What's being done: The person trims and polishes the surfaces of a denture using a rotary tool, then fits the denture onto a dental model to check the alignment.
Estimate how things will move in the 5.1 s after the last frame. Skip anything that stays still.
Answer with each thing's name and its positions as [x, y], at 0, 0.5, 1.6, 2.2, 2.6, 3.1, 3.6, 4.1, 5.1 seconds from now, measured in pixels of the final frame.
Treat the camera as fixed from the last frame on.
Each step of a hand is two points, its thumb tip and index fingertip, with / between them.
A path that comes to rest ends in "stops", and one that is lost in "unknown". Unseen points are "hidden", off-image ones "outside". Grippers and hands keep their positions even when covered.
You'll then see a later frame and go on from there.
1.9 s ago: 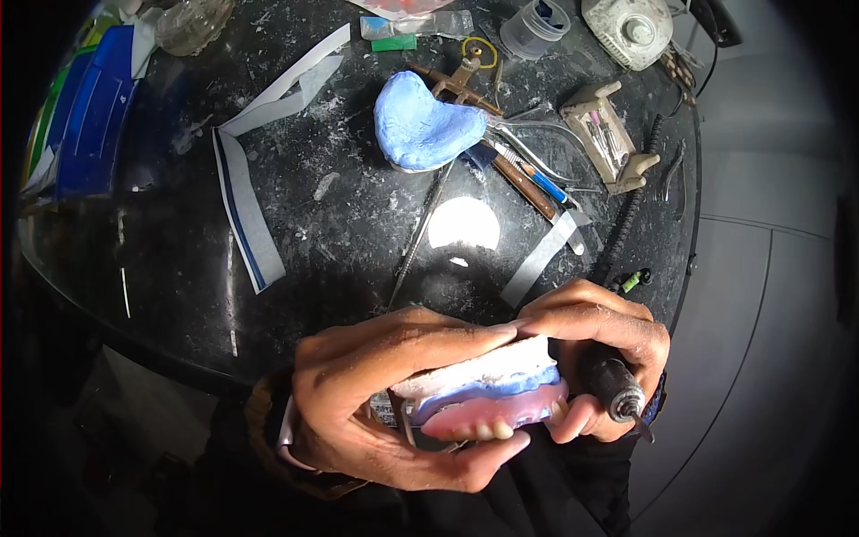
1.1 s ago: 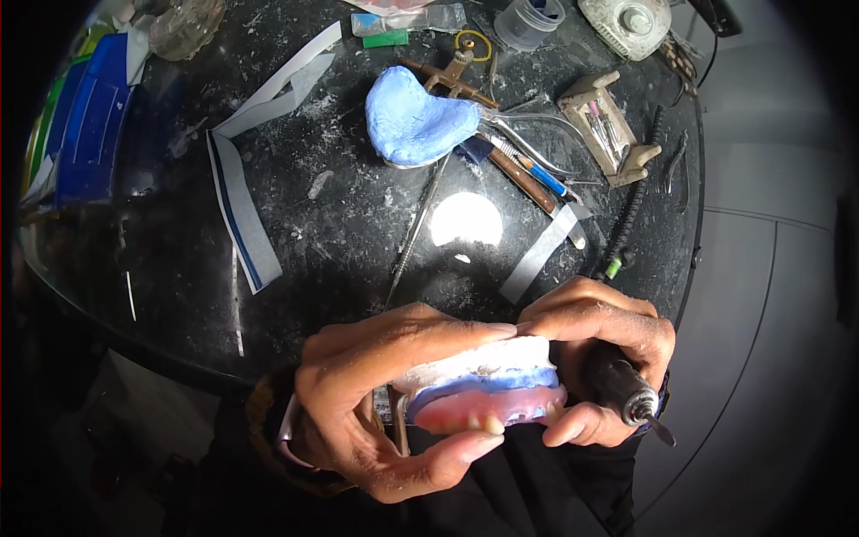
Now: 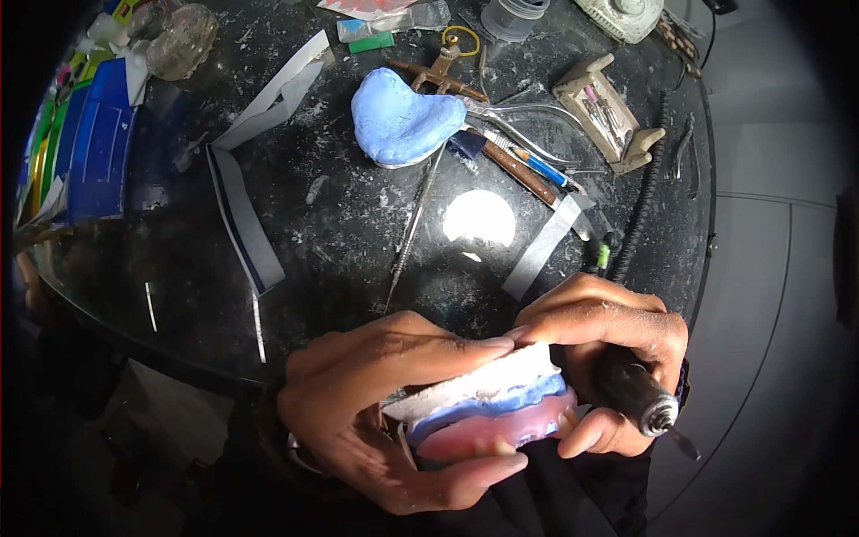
pink denture: [494, 431] [503, 433] [522, 355] [557, 429] [591, 399] [564, 453] [563, 452] [565, 464] [558, 461]
blue and white dental model on metal hinge: [476, 391] [480, 397] [457, 293] [448, 274] stops
rotary tool handpiece: [638, 393] [636, 381] [634, 346] [666, 352] [612, 383] [555, 409] [563, 409] [567, 413] [575, 413]
left hand: [488, 468]/[486, 331] [479, 452]/[483, 335] [475, 333]/[459, 242] [523, 414]/[498, 396] [513, 420]/[502, 410] [515, 415]/[495, 445] [509, 410]/[500, 443] [510, 420]/[508, 447] [511, 390]/[520, 428]
right hand: [556, 509]/[518, 335] [570, 485]/[521, 328] [531, 322]/[535, 263] [563, 400]/[570, 317] [496, 468]/[529, 367] [473, 438]/[532, 371] [484, 421]/[550, 367] [511, 409]/[544, 364] [518, 430]/[565, 351]

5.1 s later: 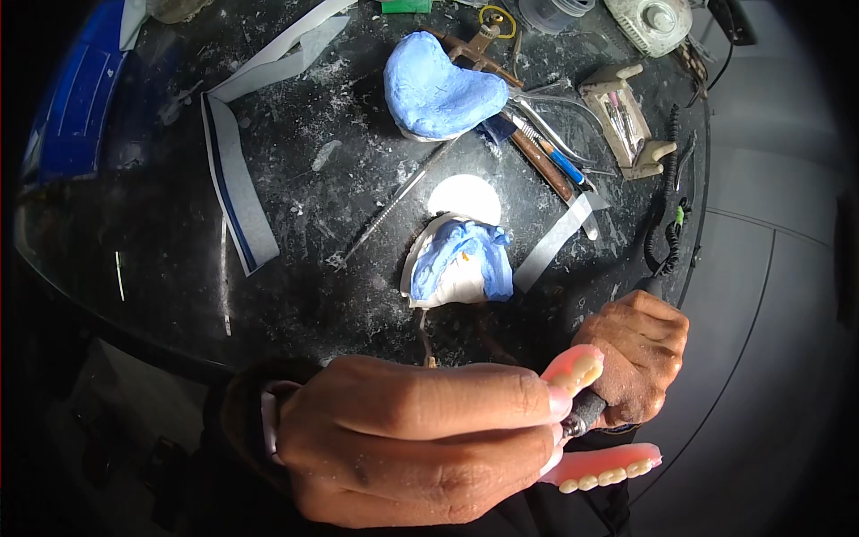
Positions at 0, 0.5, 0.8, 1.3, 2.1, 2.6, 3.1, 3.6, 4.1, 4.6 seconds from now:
pink denture: [585, 459] [582, 458] [577, 448] [569, 443] [568, 453] [565, 445] [561, 445] [555, 437] [567, 454] [570, 455]
rotary tool handpiece: [582, 411] [581, 409] [573, 405] [561, 397] [556, 404] [559, 402] [553, 402] [551, 401] [555, 405] [565, 403]
left hand: [534, 388]/[550, 428] [521, 391]/[542, 441] [510, 413]/[529, 439] [519, 418]/[521, 432] [509, 433]/[526, 430] [504, 437]/[522, 427] [502, 427]/[520, 427] [511, 374]/[497, 433] [507, 438]/[524, 432] [533, 425]/[518, 442]
right hand: [524, 426]/[575, 349] [521, 419]/[573, 349] [521, 403]/[558, 350] [499, 410]/[556, 358] [500, 417]/[553, 358] [504, 429]/[544, 352] [487, 410]/[543, 361] [482, 431]/[554, 363] [497, 421]/[552, 359] [497, 435]/[551, 352]

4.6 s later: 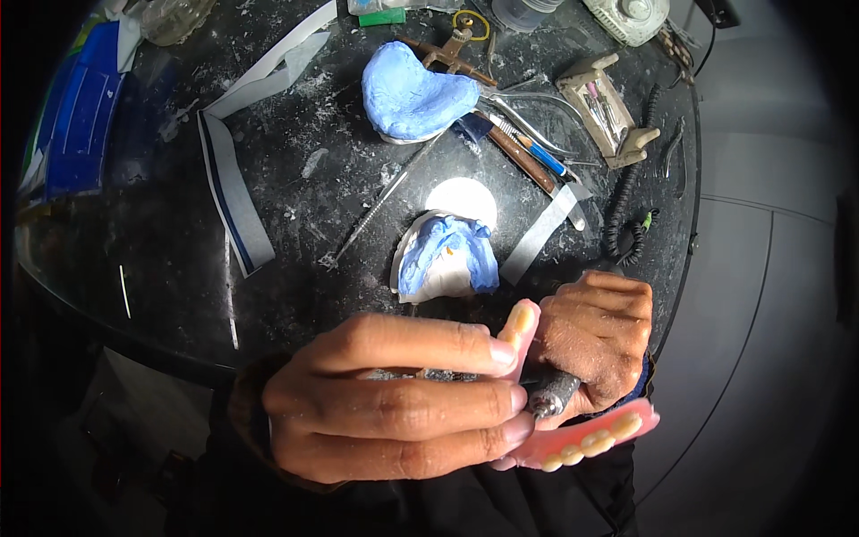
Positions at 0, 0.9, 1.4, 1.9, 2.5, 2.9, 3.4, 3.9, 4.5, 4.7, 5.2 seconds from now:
pink denture: [556, 443] [522, 388] [526, 405] [534, 357] [543, 347] [503, 324] [525, 287] [477, 307] [472, 352] [490, 382] [490, 404]
blue and white dental model on metal hinge: [446, 256] [446, 256] [446, 256] [446, 256] [446, 256] [446, 256] [442, 256] [463, 277] [480, 313] [480, 336] [492, 367]
rotary tool handpiece: [554, 393] [593, 401] [600, 417] [639, 426] [643, 418] [592, 414] [623, 343] [574, 352] [584, 411] [585, 391] [607, 394]
left hand: [518, 413]/[500, 428] [507, 461]/[508, 388] [512, 479]/[490, 428] [498, 419]/[477, 412] [503, 421]/[473, 410] [493, 383]/[483, 385] [418, 301]/[415, 202] [474, 315]/[484, 253] [491, 389]/[490, 267] [483, 399]/[489, 288] [494, 420]/[489, 309]
right hand: [487, 426]/[539, 343] [520, 350]/[506, 318] [516, 370]/[510, 339] [513, 402]/[568, 357] [552, 408]/[560, 381] [477, 422]/[515, 340] [554, 276]/[564, 233] [516, 308]/[510, 255] [501, 350]/[507, 315] [482, 387]/[546, 249] [494, 438]/[520, 303]

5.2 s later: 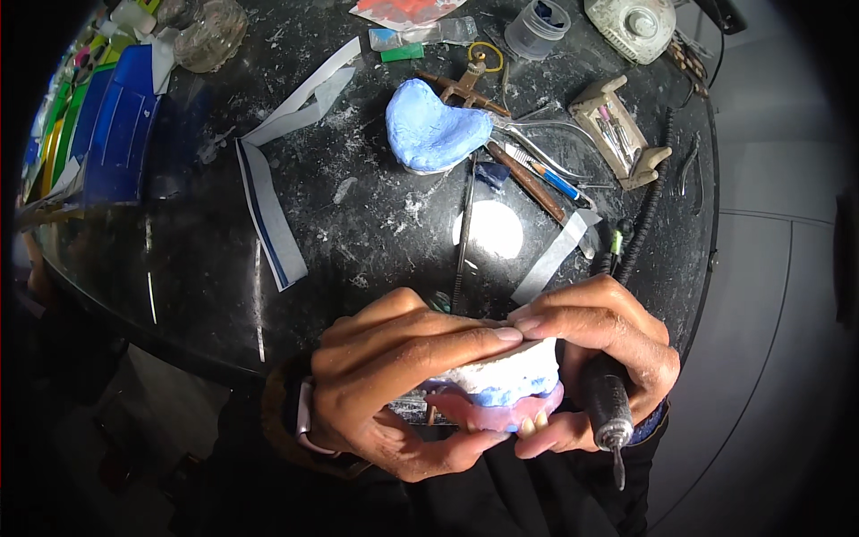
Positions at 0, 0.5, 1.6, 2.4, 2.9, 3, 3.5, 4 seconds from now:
pink denture: [497, 409] [480, 394] [476, 392] [490, 430] [509, 427] [511, 418] [505, 411] [509, 406]
blue and white dental model on metal hinge: [499, 375] [483, 350] [480, 350] [492, 385] [517, 388] [516, 383] [510, 372] [505, 361]
rotary tool handpiece: [608, 403] [592, 391] [583, 398] [599, 414] [589, 416] [591, 419] [602, 412] [618, 399]
left hand: [501, 425]/[497, 321] [490, 418]/[479, 309] [488, 419]/[473, 305] [501, 454]/[493, 334] [521, 404]/[509, 337] [522, 393]/[508, 329] [510, 398]/[511, 319] [510, 427]/[501, 309]
right hand: [501, 443]/[525, 315] [491, 424]/[524, 294] [492, 408]/[518, 294] [503, 440]/[527, 328] [503, 451]/[519, 327] [504, 444]/[521, 322] [505, 449]/[531, 312] [519, 460]/[549, 303]

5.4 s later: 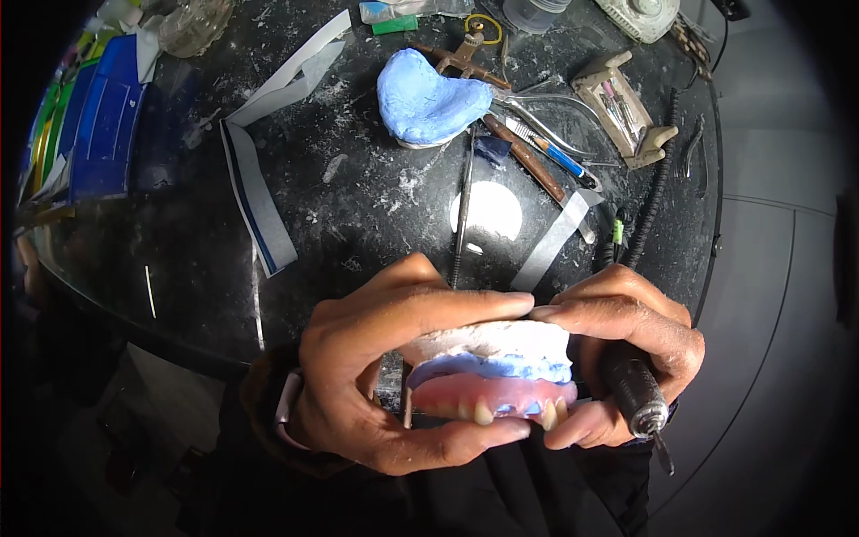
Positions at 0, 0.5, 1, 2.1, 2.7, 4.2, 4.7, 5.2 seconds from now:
pink denture: [494, 399] [496, 390] [489, 394] [493, 402] [496, 383] [502, 361] [504, 368] [501, 387]
blue and white dental model on metal hinge: [490, 353] [494, 345] [487, 352] [485, 353] [495, 335] [503, 324] [505, 330] [490, 347]
rotary tool handpiece: [635, 391] [639, 392] [630, 399] [630, 396] [615, 389] [632, 373] [634, 381] [616, 374]
left hand: [494, 437]/[496, 294] [482, 428]/[491, 294] [477, 428]/[480, 300] [471, 418]/[470, 299] [482, 416]/[478, 296] [501, 388]/[474, 297] [506, 380]/[467, 297] [483, 428]/[452, 316]
right hand: [530, 479]/[543, 315] [527, 482]/[555, 306] [509, 458]/[539, 311] [521, 438]/[545, 293] [500, 433]/[523, 287] [516, 441]/[532, 293] [509, 431]/[527, 287] [511, 424]/[507, 289]

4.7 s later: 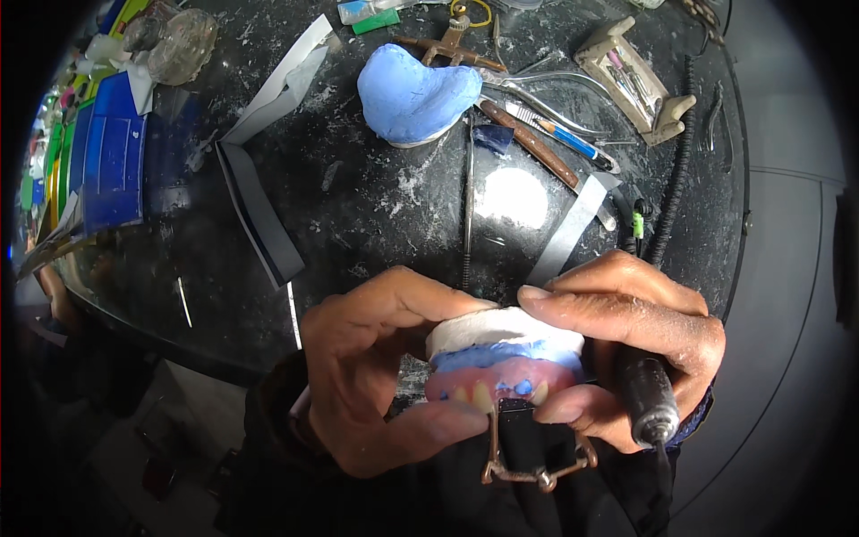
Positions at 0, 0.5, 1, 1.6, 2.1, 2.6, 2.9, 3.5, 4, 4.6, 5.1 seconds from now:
pink denture: [502, 384] [501, 402] [485, 405] [491, 391] [489, 401] [486, 409] [486, 410] [493, 393] [494, 385] [517, 315] [520, 384]
blue and white dental model on metal hinge: [503, 342] [488, 360] [476, 361] [497, 348] [487, 355] [476, 361] [476, 363] [479, 357] [472, 337] [470, 295] [472, 255]
rotary tool handpiece: [648, 399] [627, 391] [616, 406] [630, 410] [629, 411] [626, 414] [623, 411] [632, 399] [639, 393] [637, 361] [669, 386]
left hand: [487, 407]/[470, 302] [486, 441]/[448, 327] [480, 453]/[446, 328] [464, 407]/[466, 306] [472, 442]/[455, 311] [470, 444]/[455, 306] [470, 443]/[457, 306] [462, 427]/[453, 324] [485, 424]/[446, 310] [491, 367]/[478, 250] [512, 338]/[509, 269]
right hand: [510, 448]/[530, 292] [509, 442]/[508, 296] [504, 477]/[512, 306] [505, 488]/[521, 305] [503, 457]/[521, 302] [510, 458]/[514, 318] [512, 455]/[515, 316] [513, 464]/[514, 311] [519, 433]/[520, 306] [539, 298]/[552, 246] [548, 356]/[553, 299]

